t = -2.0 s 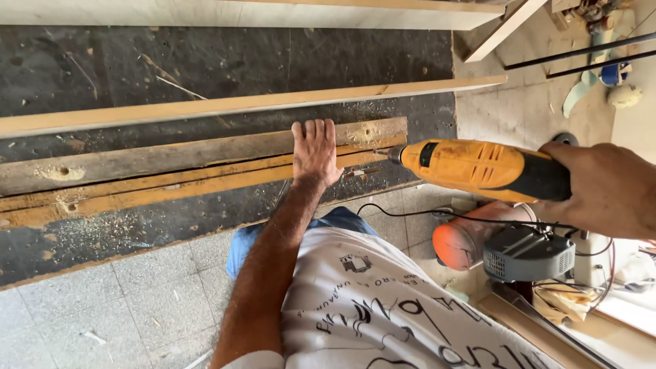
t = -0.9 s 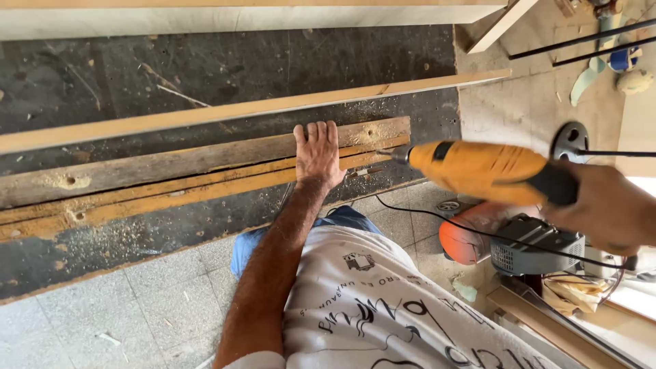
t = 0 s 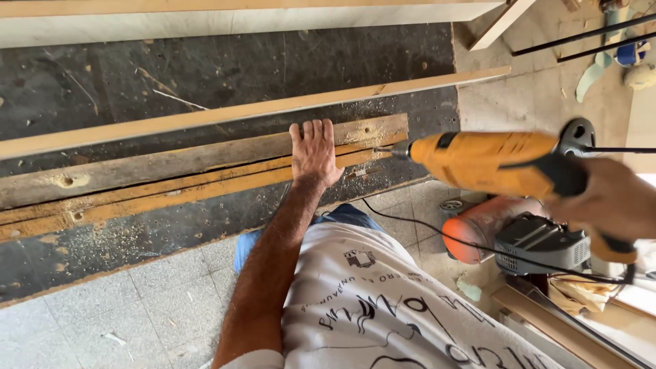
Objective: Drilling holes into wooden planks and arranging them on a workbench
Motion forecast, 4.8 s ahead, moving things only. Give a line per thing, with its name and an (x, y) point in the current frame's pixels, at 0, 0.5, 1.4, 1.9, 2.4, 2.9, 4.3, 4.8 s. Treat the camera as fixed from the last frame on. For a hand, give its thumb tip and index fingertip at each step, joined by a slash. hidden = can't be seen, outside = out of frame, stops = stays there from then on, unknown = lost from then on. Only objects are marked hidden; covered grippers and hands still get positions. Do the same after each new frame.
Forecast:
orange electric drill: (497, 164) (449, 161) (471, 190) (444, 130) (491, 174) (490, 199) (244, 257) (1, 288)
long dark drill bit: (382, 150) (382, 150) (382, 151) (385, 150) (388, 149) (399, 156) (72, 253) outside
left hand: (341, 170)/(323, 121) (342, 167)/(322, 120) (346, 165)/(323, 115) (349, 165)/(326, 116) (347, 165)/(324, 117) (346, 168)/(325, 117) (117, 257)/(136, 256) outside
right hand: (547, 211)/(542, 186) (519, 187)/(517, 153) (506, 239)/(519, 201) (507, 158)/(515, 133) (528, 223)/(532, 205) (518, 251)/(520, 217) (308, 280)/(280, 249) (89, 309)/(97, 287)

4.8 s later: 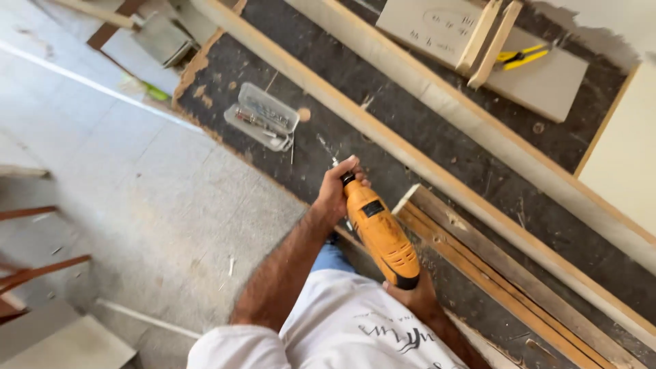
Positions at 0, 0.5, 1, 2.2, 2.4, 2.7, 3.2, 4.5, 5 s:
orange electric drill: (381, 234) (370, 207) (404, 243) (409, 255) (407, 254) (410, 252) (407, 255) (380, 215) (382, 210)
long dark drill bit: (326, 148) (324, 131) (320, 125) stops
short silver drill bit: (350, 225) (350, 225) (350, 225) (362, 189) (360, 187) (365, 186) (351, 188) (336, 159) (328, 158)
left hand: (358, 158)/(353, 165) (353, 134)/(353, 149) (378, 167)/(381, 182) (352, 180)/(350, 188) (357, 184)/(356, 188) (356, 182)/(365, 189) (352, 179)/(361, 191) (346, 187)/(344, 191) (351, 229)/(349, 225)
right hand: (385, 282)/(390, 272) (369, 261)/(368, 246) (402, 304)/(413, 280) (402, 294)/(409, 277) (403, 294)/(409, 278) (406, 294)/(410, 281) (397, 294)/(409, 281) (381, 255)/(393, 248) (384, 245)/(397, 233)

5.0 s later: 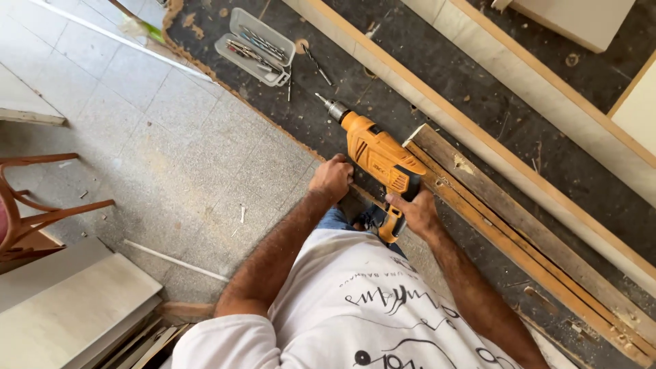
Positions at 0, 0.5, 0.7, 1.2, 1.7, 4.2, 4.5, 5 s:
orange electric drill: (382, 158) (355, 169) (326, 156) (306, 117) (324, 134) (404, 156) (404, 156) (370, 139)
short silver drill bit: (321, 98) (295, 106) (269, 95) (255, 55) (253, 61) (480, 109) (360, 80) (307, 67)
left hand: (353, 180)/(352, 176) (326, 181)/(323, 180) (303, 181)/(302, 180) (230, 170)/(233, 173) (217, 120)/(214, 115) unknown
right hand: (383, 193)/(398, 182) (377, 178)/(401, 171) (371, 177)/(398, 171) (374, 176)/(403, 183) (375, 182)/(401, 184) (369, 199)/(396, 190) (371, 198)/(395, 191) (360, 193)/(384, 189)

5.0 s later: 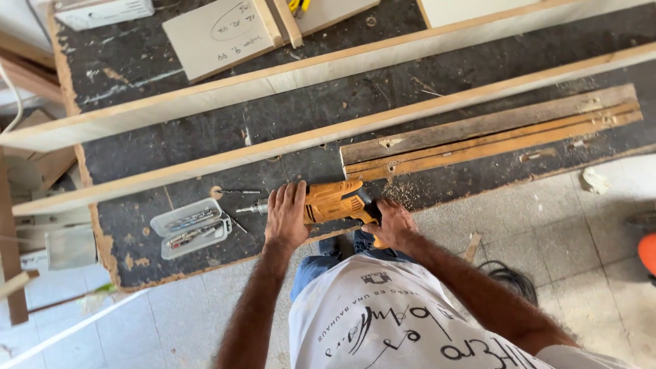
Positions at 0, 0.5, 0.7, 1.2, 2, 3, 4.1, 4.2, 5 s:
orange electric drill: (330, 203) (358, 205) (421, 211) (595, 222) outside outside outside stops
weathered grey-brown plank: (492, 123) (492, 123) (492, 123) (492, 123) (492, 123) (492, 123) (472, 127) (474, 134) (455, 141)
orange grooved plank: (496, 142) (496, 142) (496, 142) (496, 142) (496, 142) (496, 142) (496, 142) (496, 142) (448, 158)
short silver drill bit: (245, 210) (268, 208) (320, 196) (508, 163) (648, 82) (609, 79) stops
left hand: (311, 229)/(304, 182) (328, 227)/(328, 183) (377, 224)/(391, 183) (516, 227)/(552, 201) (479, 205)/(469, 191) (369, 172)/(343, 168) (334, 163)/(312, 178) (332, 160)/(307, 175) (302, 189)/(303, 191)
right hand: (363, 228)/(373, 206) (369, 230)/(386, 220) (426, 238)/(440, 227) (545, 251)/(551, 256) outside outside (605, 100)/(600, 109) (609, 96)/(611, 106) (606, 113)/(620, 109)

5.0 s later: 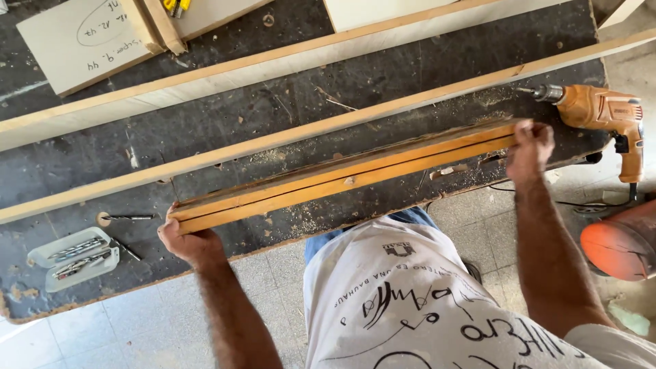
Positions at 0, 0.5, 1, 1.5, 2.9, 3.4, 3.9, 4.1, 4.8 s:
weathered grey-brown plank: (346, 163) (360, 195) (365, 196) (360, 190) (343, 174) (361, 142) (391, 24) (393, 35) (393, 36)
orange grooved plank: (348, 176) (352, 171) (360, 173) (346, 164) (352, 205) (366, 184) (389, 75) (391, 80) (391, 82)
left hand: (174, 224)/(177, 224) (203, 240)/(195, 211) (233, 245)/(205, 202) (228, 201)/(180, 202) (212, 226)/(193, 224) (185, 212)/(166, 201) (204, 97)/(186, 78) (216, 109)/(199, 97) (235, 101)/(229, 104)
right hand: (515, 126)/(527, 123) (503, 159)/(513, 135) (497, 137)/(500, 138) (481, 121)/(500, 125) (478, 144)/(481, 137) (537, 106)/(540, 96) (556, 17)/outside (538, 23)/(543, 13) (518, 19)/(525, 13)

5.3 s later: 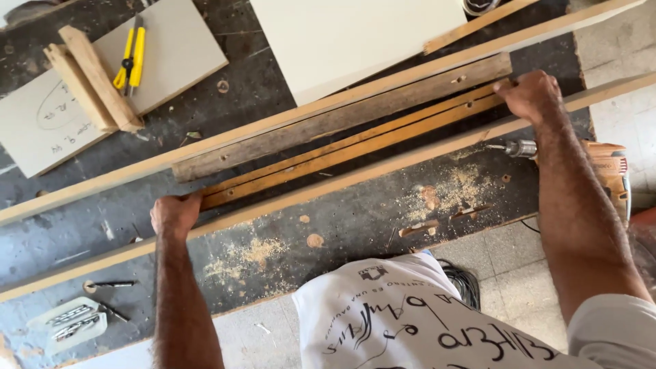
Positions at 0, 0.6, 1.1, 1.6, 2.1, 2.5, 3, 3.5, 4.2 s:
orange grooved plank: (351, 147) (354, 157) (358, 161) (358, 161) (358, 161) hidden hidden hidden hidden
left hand: (199, 193)/(193, 204) (204, 189)/(181, 192) (212, 228)/(206, 217) (257, 279)/(252, 271) (298, 295)/(288, 282) outside/(257, 367) outside outside outside
right hand: (495, 84)/(515, 101) (492, 97)/(515, 100) (454, 149)/(454, 131) (387, 165)/(384, 156) (292, 364)/(251, 358) outside outside outside outside

